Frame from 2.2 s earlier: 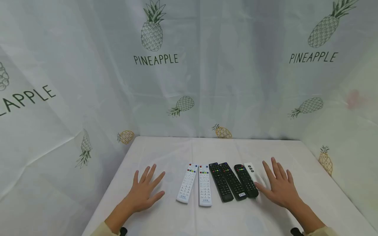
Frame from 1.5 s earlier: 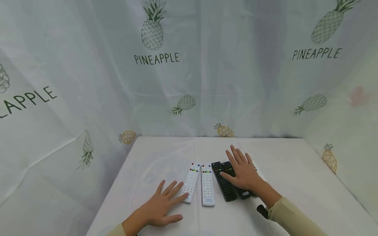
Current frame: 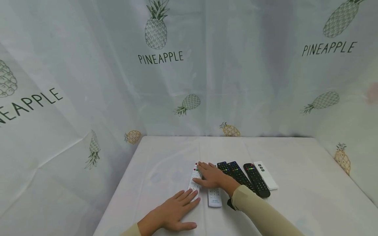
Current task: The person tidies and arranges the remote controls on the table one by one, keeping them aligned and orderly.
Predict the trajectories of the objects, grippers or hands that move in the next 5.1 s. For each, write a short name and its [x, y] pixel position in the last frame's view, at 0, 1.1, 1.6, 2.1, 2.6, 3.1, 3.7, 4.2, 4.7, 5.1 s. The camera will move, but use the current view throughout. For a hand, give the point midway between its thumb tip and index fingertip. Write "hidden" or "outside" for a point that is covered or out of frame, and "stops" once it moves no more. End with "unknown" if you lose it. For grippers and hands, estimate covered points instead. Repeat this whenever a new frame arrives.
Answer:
white remote control with colored buttons: [194, 182] [184, 181] [179, 181] [174, 181] [171, 181] [168, 181] [166, 181] stops
left hand: [199, 215] [188, 213] [183, 212] [178, 212] [174, 214] [170, 213] stops
right hand: [196, 174] [183, 171] [179, 172] [174, 172] [170, 173] [168, 173] [167, 173] unknown

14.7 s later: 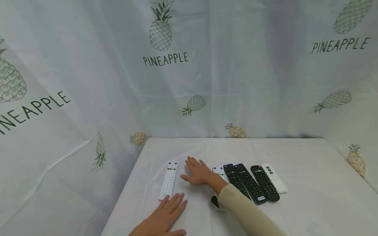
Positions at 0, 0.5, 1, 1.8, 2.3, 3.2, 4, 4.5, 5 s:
white remote control with colored buttons: [220, 176] [220, 176] [220, 176] [219, 186] [220, 186] [216, 185] [207, 183] [202, 182] [198, 182]
left hand: [186, 219] [209, 229] [222, 227] [227, 229] unknown
right hand: [184, 170] [200, 172] [213, 174] [215, 177] [214, 178] [210, 178] [204, 176] [200, 174] [196, 173]

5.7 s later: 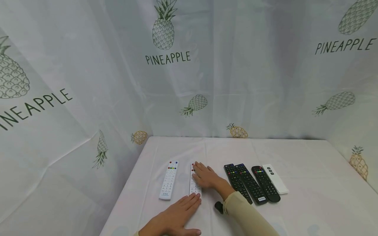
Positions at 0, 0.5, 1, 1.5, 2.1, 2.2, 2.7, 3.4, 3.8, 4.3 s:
white remote control with colored buttons: [196, 182] [193, 181] [192, 181] [190, 181] [189, 181] [188, 181] stops
left hand: [202, 219] [199, 218] [198, 217] [196, 216] [194, 216] unknown

